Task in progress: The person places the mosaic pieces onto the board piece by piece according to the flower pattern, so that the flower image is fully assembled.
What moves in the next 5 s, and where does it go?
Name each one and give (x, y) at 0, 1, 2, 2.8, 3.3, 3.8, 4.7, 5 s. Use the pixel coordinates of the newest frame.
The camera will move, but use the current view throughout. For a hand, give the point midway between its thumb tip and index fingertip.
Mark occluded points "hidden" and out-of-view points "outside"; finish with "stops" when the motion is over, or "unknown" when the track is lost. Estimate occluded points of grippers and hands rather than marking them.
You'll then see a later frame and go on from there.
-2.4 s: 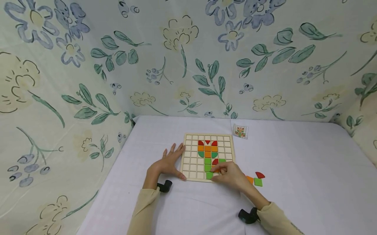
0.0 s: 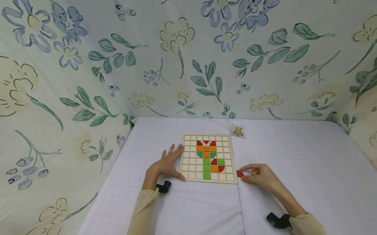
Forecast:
red quarter-circle tile: (240, 174) (240, 173) (215, 162) (202, 160) (201, 161) stops
right hand: (244, 175) (242, 175) (218, 164) (203, 162) (204, 162) (202, 162) (217, 160) (234, 162)

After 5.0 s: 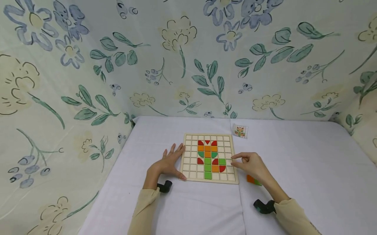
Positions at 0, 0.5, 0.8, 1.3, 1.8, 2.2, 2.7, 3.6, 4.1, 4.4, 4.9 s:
green square tile: (258, 183) (258, 183) (258, 183) (258, 183) (258, 183) (258, 183) (258, 181) (255, 175) (255, 174) (254, 173) (253, 170)
right hand: (235, 162) (251, 166) (258, 169) (262, 175) (263, 175) (264, 176) (262, 182) (260, 176) (260, 175) stops

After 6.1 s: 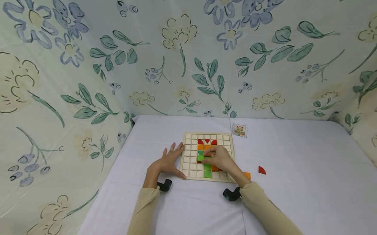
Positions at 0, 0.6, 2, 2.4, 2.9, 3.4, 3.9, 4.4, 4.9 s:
green square tile: (201, 158) (196, 159) stops
right hand: (205, 160) (199, 160) (197, 160) (208, 156) (241, 156) (251, 170) (252, 176) stops

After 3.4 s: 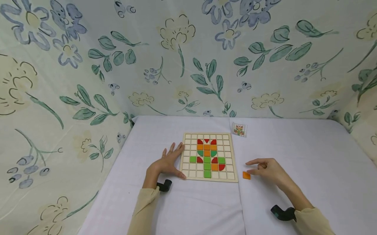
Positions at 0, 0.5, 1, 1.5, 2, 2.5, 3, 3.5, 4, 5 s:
orange square tile: (246, 176) (246, 174) (246, 171) (244, 171) (244, 171) (243, 166) (226, 163) (207, 166) (202, 166) (199, 167)
right hand: (250, 169) (251, 176) (251, 173) (250, 174) (250, 174) (249, 167) (231, 165) (212, 167) (206, 168) (203, 167)

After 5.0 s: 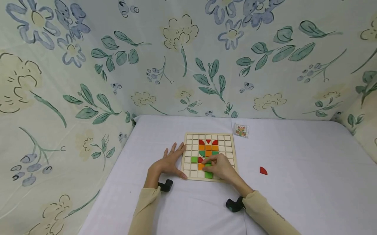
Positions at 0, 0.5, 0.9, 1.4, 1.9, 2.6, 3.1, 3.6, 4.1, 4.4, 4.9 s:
red quarter-circle tile: (263, 171) (263, 171) (264, 171) (264, 170) (261, 168) (258, 167) (257, 166) (256, 165) (254, 164) (254, 164) (245, 159)
right hand: (205, 167) (227, 163) (256, 167) (268, 172) (265, 170) (265, 169) (265, 167) (261, 168) (259, 167) (259, 167) (249, 161)

